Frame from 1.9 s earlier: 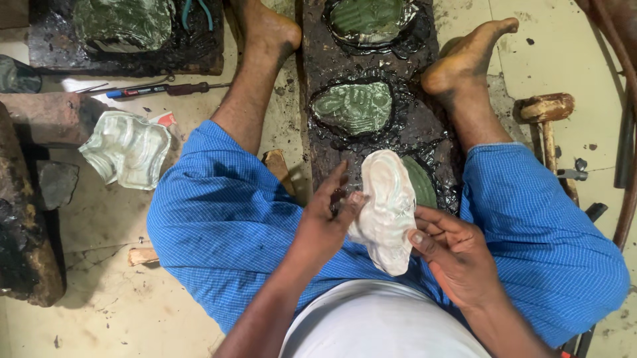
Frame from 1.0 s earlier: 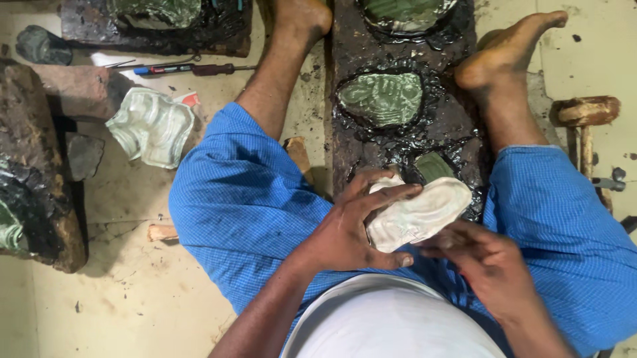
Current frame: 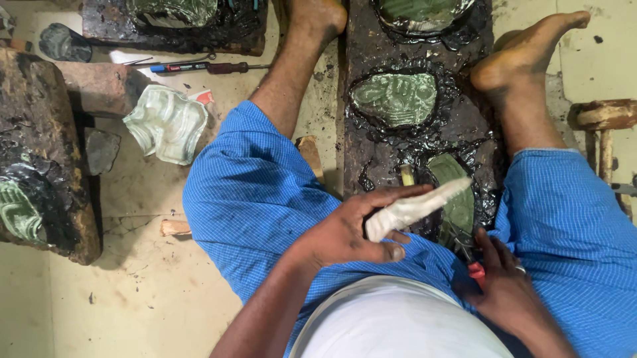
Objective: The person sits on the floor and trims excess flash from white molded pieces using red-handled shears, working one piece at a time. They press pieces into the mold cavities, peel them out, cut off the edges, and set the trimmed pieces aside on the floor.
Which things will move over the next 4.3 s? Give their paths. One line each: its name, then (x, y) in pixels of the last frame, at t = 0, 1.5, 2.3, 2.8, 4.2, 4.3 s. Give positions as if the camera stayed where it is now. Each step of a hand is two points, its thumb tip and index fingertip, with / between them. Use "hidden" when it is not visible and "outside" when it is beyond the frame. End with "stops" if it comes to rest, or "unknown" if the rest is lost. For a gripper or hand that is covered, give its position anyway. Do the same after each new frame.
white molded piece: (414, 209) (415, 195) (395, 174) (395, 178) (357, 205) (355, 209)
red-handled shears: (475, 266) (453, 267) (417, 257) (420, 250) (380, 259) (378, 262)
left hand: (399, 259)/(426, 192) (385, 235)/(413, 165) (376, 210)/(397, 145) (374, 214)/(396, 148) (338, 240)/(357, 186) (335, 241)/(355, 189)
right hand: (460, 288)/(484, 228) (453, 301)/(444, 283) (424, 298)/(412, 266) (416, 290)/(402, 252) (373, 292)/(371, 270) (372, 295)/(370, 279)

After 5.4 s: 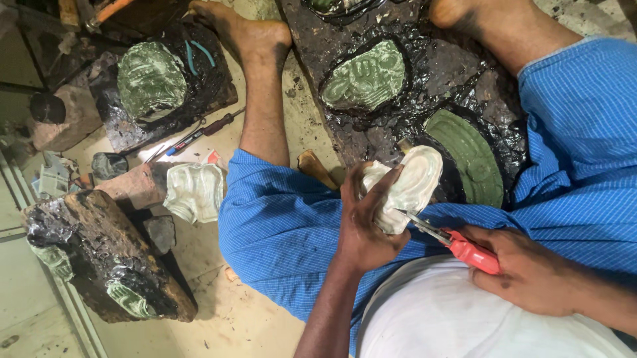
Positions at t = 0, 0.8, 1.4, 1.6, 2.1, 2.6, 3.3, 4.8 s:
white molded piece: (404, 187) (402, 194) (407, 190) (391, 177) (436, 184) (457, 198) (455, 206) (400, 200)
red-handled shears: (455, 242) (451, 248) (479, 250) (518, 237) (523, 213) stops
left hand: (402, 231)/(396, 166) (404, 234)/(394, 174) (406, 229)/(397, 170) (392, 216)/(385, 159) (424, 233)/(426, 159) (432, 245)/(441, 178) (424, 249)/(457, 185) (409, 231)/(393, 179)
right hand: (473, 277)/(447, 236) (474, 285)/(449, 246) (503, 289)/(494, 277) (533, 271)/(516, 242) (528, 244)/(546, 193) (462, 245)/(439, 209) (551, 174)/(551, 130) outside

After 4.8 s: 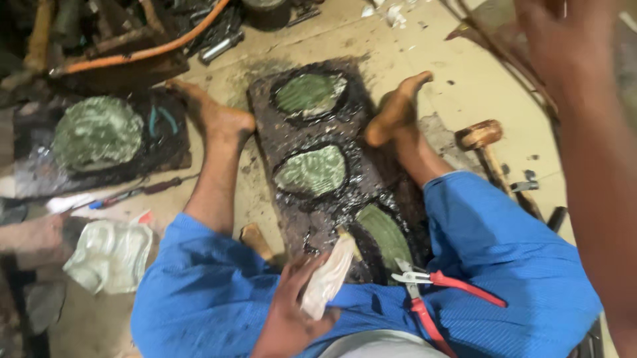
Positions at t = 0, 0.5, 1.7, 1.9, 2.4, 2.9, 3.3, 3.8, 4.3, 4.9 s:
white molded piece: (329, 276) (375, 245) (287, 224) (263, 223) (328, 205) (362, 216) (361, 221) (364, 230) (340, 237) (332, 258)
red-handled shears: (434, 292) (434, 292) (441, 283) (439, 288) (462, 276) (427, 305) (427, 306) (418, 316) (392, 316) (381, 330)
left hand: (336, 312)/(325, 254) (361, 274)/(349, 216) (272, 243)/(273, 216) (248, 254)/(245, 222) (318, 234)/(303, 196) (350, 245)/(346, 209) (350, 248)/(348, 213) (350, 259)/(349, 225) (326, 255)/(324, 227) (321, 276)/(319, 247)
right hand: (511, 32)/(506, 23) (405, 225)/(398, 206) (475, 312)/(452, 268) (460, 332)/(451, 264) (458, 315)/(449, 283) (429, 344)/(413, 317) (427, 350)/(414, 327) outside/(407, 337) outside/(386, 326) outside/(371, 332)

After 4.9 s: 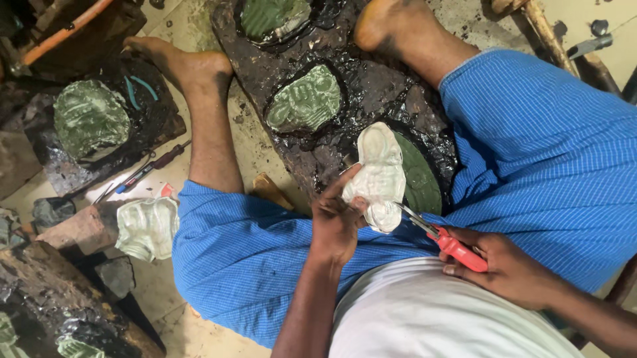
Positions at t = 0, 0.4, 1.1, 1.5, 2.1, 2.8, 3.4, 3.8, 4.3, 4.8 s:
white molded piece: (378, 178) (384, 184) (378, 194) (383, 195) (450, 206) (482, 221) (491, 203) (490, 205) (486, 215) (483, 225)
red-handled shears: (444, 239) (445, 245) (436, 250) (438, 253) (507, 279) (535, 299) (548, 290) (541, 286) (528, 287) (515, 297)
left hand: (369, 198)/(362, 169) (370, 205)/(365, 176) (364, 217)/(359, 186) (369, 215)/(365, 185) (428, 227)/(431, 191) (457, 242)/(461, 202) (464, 223)/(466, 182) (465, 223)/(470, 184) (464, 231)/(469, 196) (459, 239)/(466, 206)
right hand: (442, 273)/(434, 242) (442, 282)/(441, 253) (434, 283)/(418, 247) (436, 283)/(423, 243) (485, 315)/(480, 272) (515, 340)/(502, 282) (554, 336)/(532, 271) (546, 326)/(527, 268) (531, 331)/(527, 287) (512, 328)/(516, 288)

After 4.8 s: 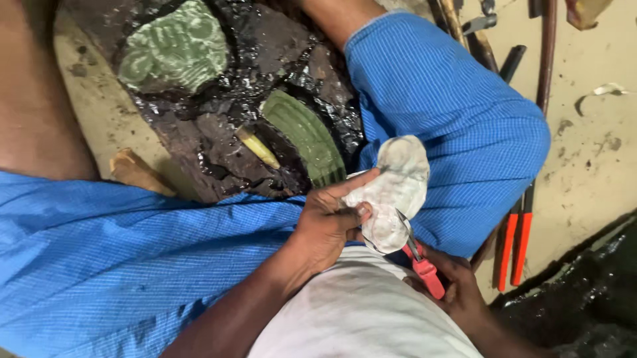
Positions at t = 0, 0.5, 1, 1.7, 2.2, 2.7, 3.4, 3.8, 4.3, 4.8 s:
white molded piece: (394, 194) (351, 145) (337, 130) (336, 129) (318, 130) (321, 133) (321, 123) (306, 117) (210, 135) (224, 166)
red-handled shears: (419, 259) (452, 249) (474, 220) stops
thin white trimmed strip: hidden hidden hidden hidden hidden hidden (401, 151) (341, 150) (351, 101) hidden
left hand: (372, 209)/(379, 175) (332, 175)/(330, 130) (317, 164)/(311, 107) (322, 164)/(305, 114) (304, 169)/(285, 119) (309, 173)/(289, 125) (293, 173)/(294, 134) (286, 178)/(290, 134) (224, 162)/(190, 132) (235, 188)/(207, 165)
right hand: (413, 283)/(416, 248) (464, 283)/(458, 229) (383, 189)/(374, 167) (379, 176)/(370, 162) (369, 197)/(359, 171) (361, 191)/(356, 181) (344, 171)/(350, 161) (357, 154)/(358, 150) (363, 93)/(364, 87) outside

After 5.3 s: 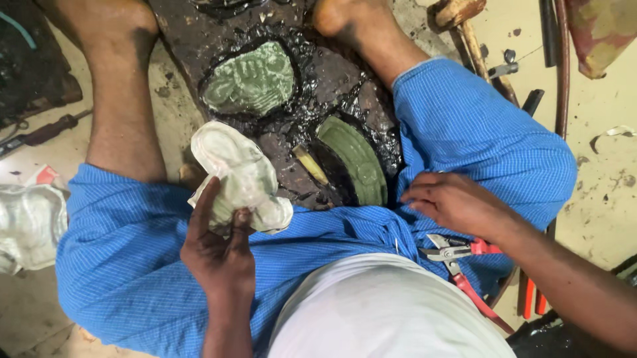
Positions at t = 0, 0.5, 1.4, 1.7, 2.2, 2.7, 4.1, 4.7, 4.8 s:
white molded piece: (239, 181) (246, 192) (271, 180) (287, 163) (293, 154) (334, 219) (339, 244) (347, 237) (347, 229)
left hand: (246, 212)/(217, 183) (252, 223)/(224, 194) (258, 203)/(232, 158) (281, 189)/(251, 143) (309, 206)/(245, 176) (319, 217)/(314, 190) (313, 238)/(324, 226) (324, 222)/(326, 209) (320, 206)/(312, 188)
right hand: (411, 209)/(404, 201) (406, 242)/(395, 237) (429, 115)/(423, 100) (357, 186)/(341, 169) (345, 174)/(342, 166) (351, 204)/(341, 198) (343, 220)/(344, 221) (347, 213)/(347, 217) (350, 198)/(349, 203)

